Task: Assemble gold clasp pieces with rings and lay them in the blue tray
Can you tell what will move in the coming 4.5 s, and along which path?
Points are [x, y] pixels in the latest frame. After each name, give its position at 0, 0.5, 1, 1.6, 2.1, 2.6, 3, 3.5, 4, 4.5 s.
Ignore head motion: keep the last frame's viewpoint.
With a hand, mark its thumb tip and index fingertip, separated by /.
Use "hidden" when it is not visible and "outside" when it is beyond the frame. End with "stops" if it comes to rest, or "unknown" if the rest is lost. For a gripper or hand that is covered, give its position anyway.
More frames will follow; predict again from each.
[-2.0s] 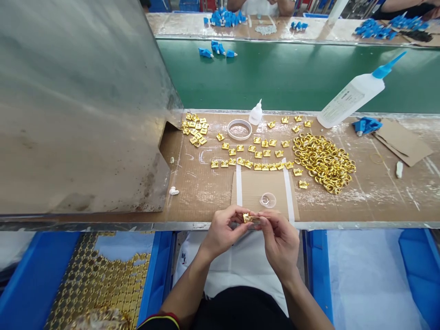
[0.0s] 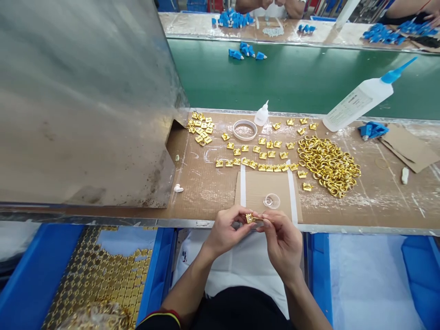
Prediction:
thin glue applicator stick: [259, 218] [259, 219] [260, 219] [279, 200] [280, 200] [284, 199] [270, 218] [264, 218] stops
right hand: [265, 219]/[259, 222] [266, 220]/[260, 222] [265, 220]/[258, 223] [280, 200]/[275, 202] [281, 199]/[276, 202] [292, 197]/[285, 198] [280, 220]/[276, 219] [270, 219]/[264, 218] stops

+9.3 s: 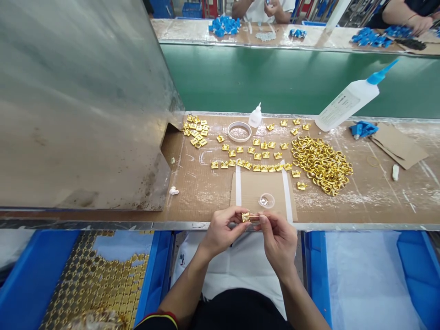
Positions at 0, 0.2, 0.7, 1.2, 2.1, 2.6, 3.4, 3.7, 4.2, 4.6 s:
square gold clasp piece: [246, 217] [245, 217] [246, 217] [246, 217] [246, 216] [245, 223] outside outside outside outside
thin glue applicator stick: [256, 217] [256, 217] [256, 216] [256, 216] [277, 205] [271, 222] hidden hidden hidden hidden
left hand: [251, 222]/[249, 215] [250, 222]/[249, 215] [249, 223]/[250, 215] [248, 223]/[250, 214] [249, 222]/[249, 213] [248, 230]/[248, 221] outside/[99, 299] outside/[73, 314] outside outside/[60, 319]
right hand: [261, 215]/[256, 218] [261, 216]/[256, 218] [261, 216]/[256, 218] [261, 217]/[256, 219] [283, 207]/[276, 206] [279, 221]/[272, 219] [75, 309]/[109, 294] outside outside outside

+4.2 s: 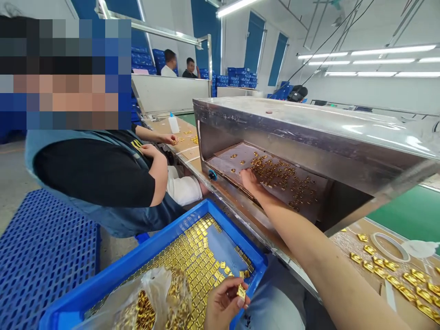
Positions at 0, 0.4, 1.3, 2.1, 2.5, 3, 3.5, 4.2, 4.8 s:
square gold clasp piece: [242, 292] [242, 279] [359, 329] outside [383, 324] [375, 317] outside stops
gold ring: hidden hidden hidden outside outside [397, 327] outside outside outside
left hand: [242, 298]/[242, 283] [243, 284]/[242, 269] outside/[352, 317] outside/[389, 326] [390, 327]/[373, 312] [390, 329]/[371, 312] outside/[390, 327] outside/[393, 329] outside
right hand: [232, 177]/[235, 173] [250, 236]/[239, 235] [362, 313]/[348, 311] outside outside outside/[385, 327] outside outside outside

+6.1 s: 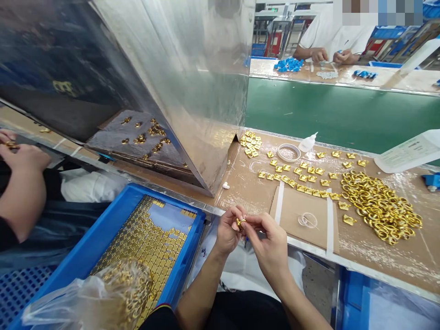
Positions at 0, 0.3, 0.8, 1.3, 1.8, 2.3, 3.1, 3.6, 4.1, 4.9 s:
square gold clasp piece: [238, 223] [235, 221] [231, 217] [232, 218] [233, 221] [238, 229] [239, 225] [242, 225] [245, 227] [260, 255]
gold ring: [241, 221] [238, 219] [236, 215] [236, 216] [237, 220] [243, 228] [244, 224] [246, 224] [249, 225] [259, 246]
left hand: [239, 225]/[240, 223] [234, 221]/[241, 225] [230, 212]/[236, 221] [233, 213]/[238, 224] [232, 215]/[238, 226] [237, 224]/[243, 231] [241, 218]/[244, 228] [246, 218]/[245, 227] [247, 221]/[249, 233] [261, 251]/[259, 250]
right hand: [244, 221]/[242, 223] [241, 219]/[240, 224] [241, 220]/[236, 219] [242, 221]/[237, 225] [242, 224]/[239, 226] [247, 231]/[244, 232] [248, 229]/[245, 227] [250, 227]/[248, 227] [252, 231]/[251, 228] [268, 255]/[258, 247]

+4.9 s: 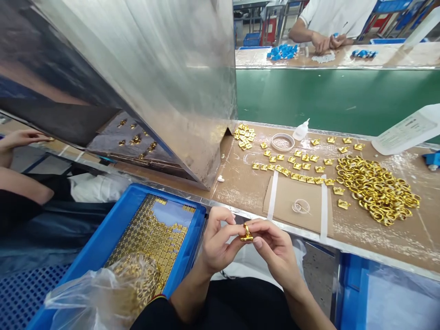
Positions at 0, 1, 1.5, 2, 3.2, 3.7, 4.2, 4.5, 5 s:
square gold clasp piece: [247, 238] [248, 242] [246, 234] [242, 227] [220, 228] [221, 234] [220, 233] [220, 233] [217, 239]
gold ring: [247, 230] [247, 234] [246, 227] [243, 221] [225, 223] [226, 228] [224, 227] [223, 226] [223, 234]
left hand: [248, 235]/[247, 234] [246, 236]/[249, 241] [245, 230]/[246, 232] [246, 227]/[242, 228] [225, 227]/[220, 230] [223, 232]/[221, 233] [219, 234]/[220, 234] [218, 235]/[219, 234] [222, 241]/[216, 241]
right hand: [253, 237]/[246, 231] [250, 238]/[245, 233] [246, 232]/[243, 228] [245, 227]/[242, 224] [230, 224]/[227, 224] [230, 226]/[226, 228] [229, 225]/[225, 224] [225, 233]/[225, 227] [220, 242]/[223, 230]

